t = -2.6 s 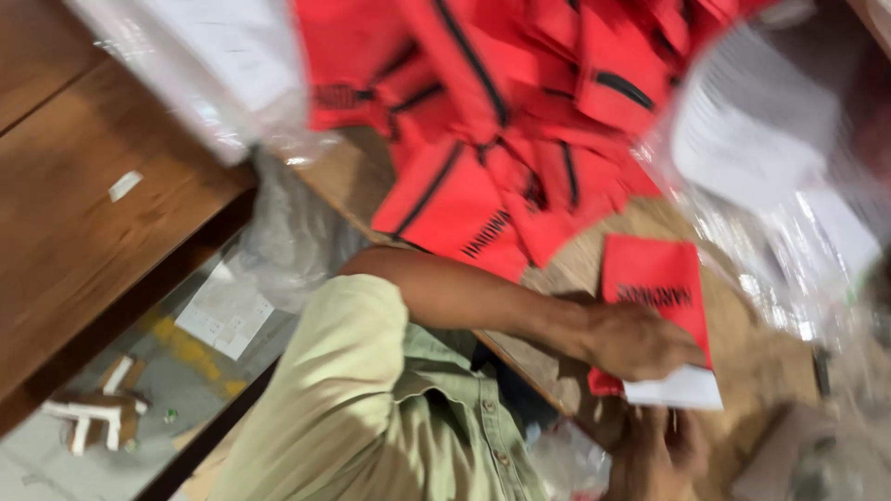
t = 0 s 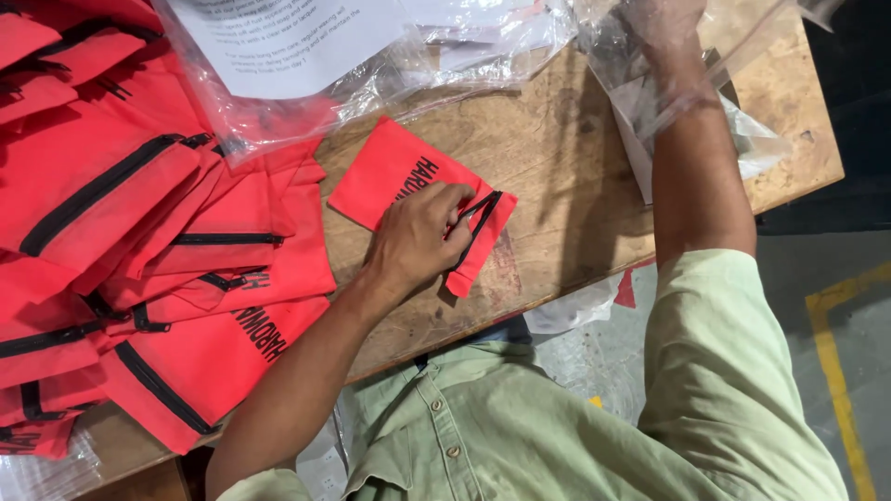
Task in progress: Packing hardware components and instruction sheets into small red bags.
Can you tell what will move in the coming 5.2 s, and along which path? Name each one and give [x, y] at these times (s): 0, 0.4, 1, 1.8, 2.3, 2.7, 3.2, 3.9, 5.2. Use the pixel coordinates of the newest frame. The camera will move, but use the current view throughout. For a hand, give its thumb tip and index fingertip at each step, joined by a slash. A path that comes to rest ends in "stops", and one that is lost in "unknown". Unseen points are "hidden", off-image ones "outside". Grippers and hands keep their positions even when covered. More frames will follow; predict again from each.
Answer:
red zippered hardware pouch: [418, 188] [414, 187] [407, 187] [398, 184] [399, 182] [405, 193] [416, 200] [399, 200] [449, 199]
folded white paper: hidden hidden [462, 222] [456, 217] [452, 214] [439, 216] [419, 216] [406, 233] hidden
left hand: [462, 221]/[467, 197] [460, 217]/[461, 194] [456, 211]/[457, 189] [452, 210]/[461, 181] [436, 198]/[449, 162] [420, 205]/[440, 165] [391, 201]/[411, 162] [382, 213]/[379, 172] [410, 187]/[408, 171]

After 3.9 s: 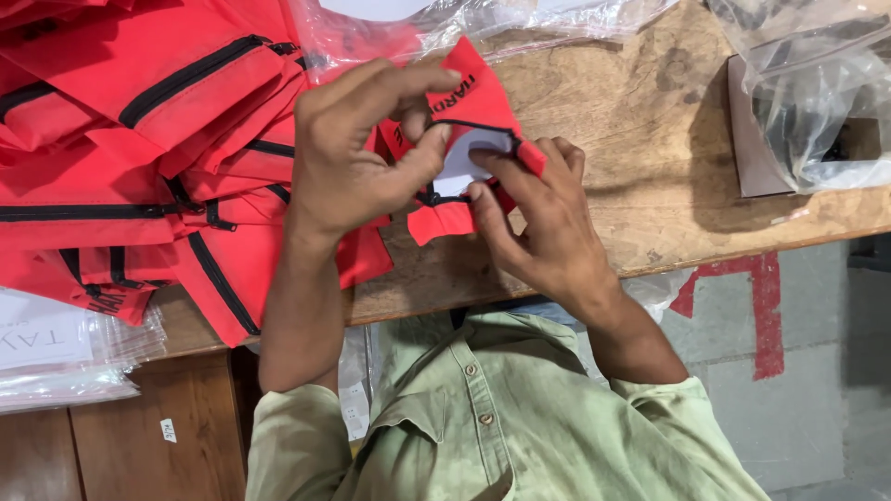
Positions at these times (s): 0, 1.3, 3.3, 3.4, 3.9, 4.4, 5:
red zippered hardware pouch: [466, 125] [517, 147] [512, 179] stops
handful of small black screws: hidden hidden hidden [625, 123] [459, 124] [489, 150] hidden
left hand: [446, 132]/[452, 81] [479, 123]/[480, 106] [446, 85]/[525, 108] [445, 82]/[526, 105] [433, 83]/[484, 79] [495, 125]/[522, 121] [505, 163]/[522, 179]
right hand: [473, 195]/[475, 160] [569, 179]/[564, 163] unknown

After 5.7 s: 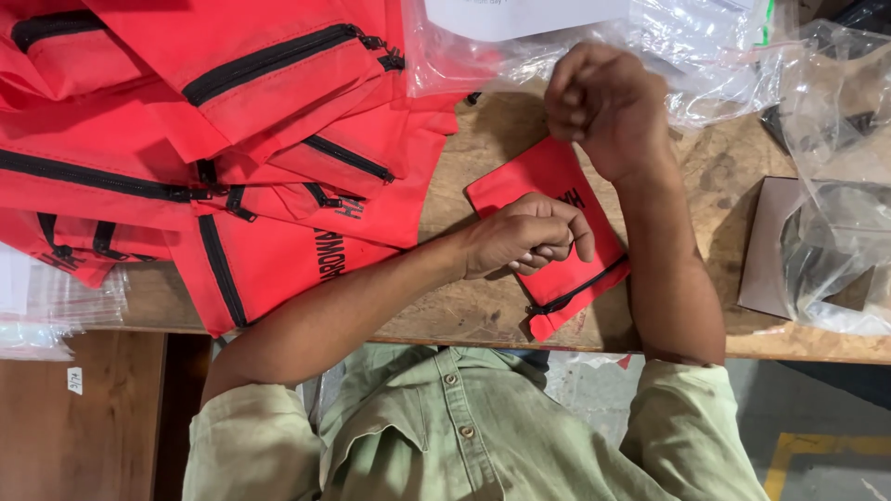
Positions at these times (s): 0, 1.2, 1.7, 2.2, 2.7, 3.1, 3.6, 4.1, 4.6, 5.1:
handful of small black screws: hidden [537, 224] [535, 200] [531, 190] [537, 191] [534, 191] [536, 196] [539, 202] [555, 216] hidden
single black screw: hidden hidden [606, 168] [597, 171] [574, 180] [574, 193] [625, 172] hidden hidden hidden
left hand: [563, 240]/[578, 258] [547, 212]/[580, 214] [530, 174]/[570, 146] [508, 142]/[574, 146] [494, 132]/[583, 154] [487, 133]/[579, 148] [491, 135]/[579, 152] [500, 141]/[583, 181] [528, 158]/[594, 181] [548, 176]/[567, 150]
right hand: [589, 78]/[569, 90] [519, 113]/[506, 100] [612, 175]/[614, 161] [603, 180]/[605, 166] [587, 189]/[585, 173] [585, 196]/[587, 181] [644, 167]/[638, 115] [609, 191]/[599, 134] outside [839, 259]/[848, 255]

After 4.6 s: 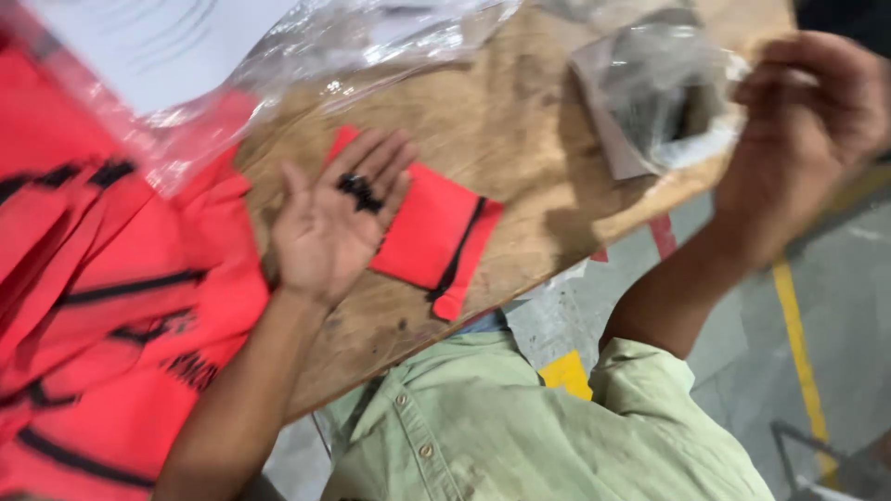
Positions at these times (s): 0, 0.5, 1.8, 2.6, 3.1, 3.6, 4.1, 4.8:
handful of small black screws: [359, 192] hidden hidden [318, 165] [319, 170] [314, 165] [317, 173] [480, 108]
left hand: [278, 157]/[384, 133] [326, 158]/[342, 116] [308, 153]/[306, 101] [232, 142]/[242, 106] [265, 146]/[317, 129] [290, 176]/[289, 109] [260, 168]/[227, 98] [452, 231]/[429, 197]
right hand: [793, 85]/[802, 55] [635, 83]/[634, 77] [351, 96]/[298, 136] [352, 96]/[284, 137] [350, 105]/[292, 147] [356, 102]/[306, 147] [349, 105]/[295, 143] [542, 63]/[473, 80]

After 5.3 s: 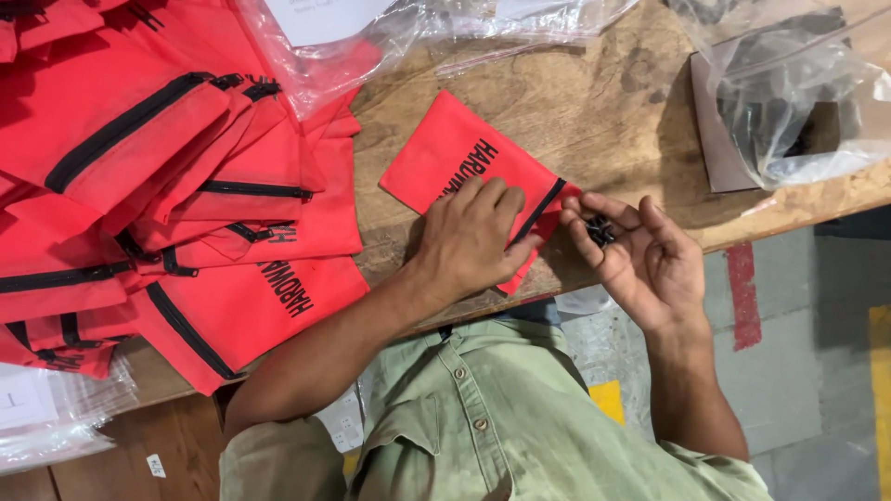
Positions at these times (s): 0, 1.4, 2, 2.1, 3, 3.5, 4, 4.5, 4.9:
red zippered hardware pouch: [473, 174] [472, 155] [468, 139] [467, 139] [460, 148] [447, 167] [483, 141] hidden hidden
left hand: [536, 234]/[509, 209] [503, 195]/[492, 198] [485, 207]/[504, 177] [484, 207]/[505, 176] [488, 219]/[500, 184] [509, 258]/[514, 245] [492, 256]/[492, 224] [509, 254]/[517, 240] [496, 244]/[500, 233]
right hand: [654, 197]/[591, 202] [566, 178]/[530, 180] [505, 235]/[497, 212] [506, 236]/[501, 215] [529, 236]/[504, 217] [554, 191]/[567, 167] [617, 86]/[611, 74] unknown

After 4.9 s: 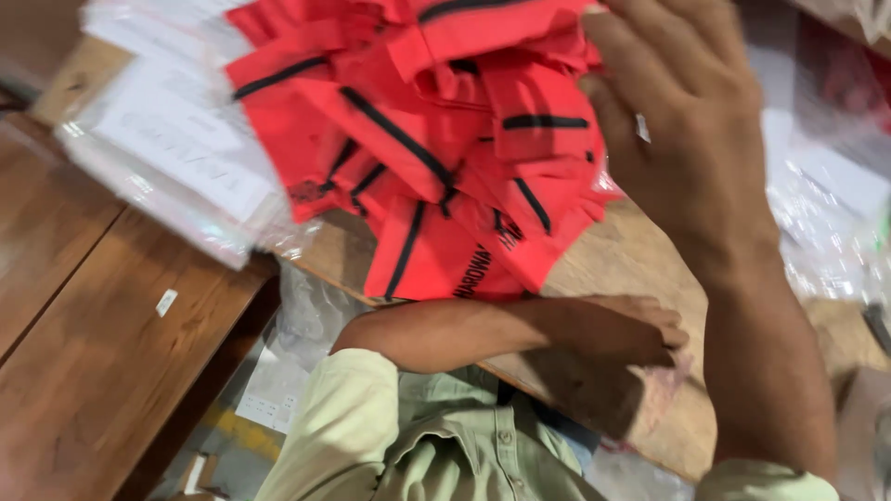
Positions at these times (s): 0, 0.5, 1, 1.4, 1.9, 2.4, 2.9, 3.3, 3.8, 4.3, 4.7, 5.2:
clear zip bag of instruction sheets: [780, 97] [780, 97] [780, 97] [765, 124] [748, 120] [770, 113] [760, 122] [768, 133] [766, 131] [743, 132] [746, 134] [754, 131]
left hand: [645, 371]/[652, 366] [646, 362]/[669, 365] [645, 362]/[672, 362] [648, 360]/[669, 360] [639, 361]/[662, 361] [644, 345]/[674, 349] [655, 274]/[675, 260] [650, 216]/[652, 179] [651, 222]/[649, 185] [649, 196]/[654, 195] [633, 198]/[652, 197] [659, 226]/[655, 217]
right hand: [615, 79]/[604, 32] [792, 195]/[835, 167] [688, 200]/[692, 169] [688, 182]/[698, 151] [680, 157]/[677, 136] [712, 119]/[721, 111] [667, 175]/[673, 146] [694, 161]/[697, 157] [671, 181]/[673, 153] [648, 191]/[653, 166] [642, 195]/[661, 168] [683, 208]/[680, 202]

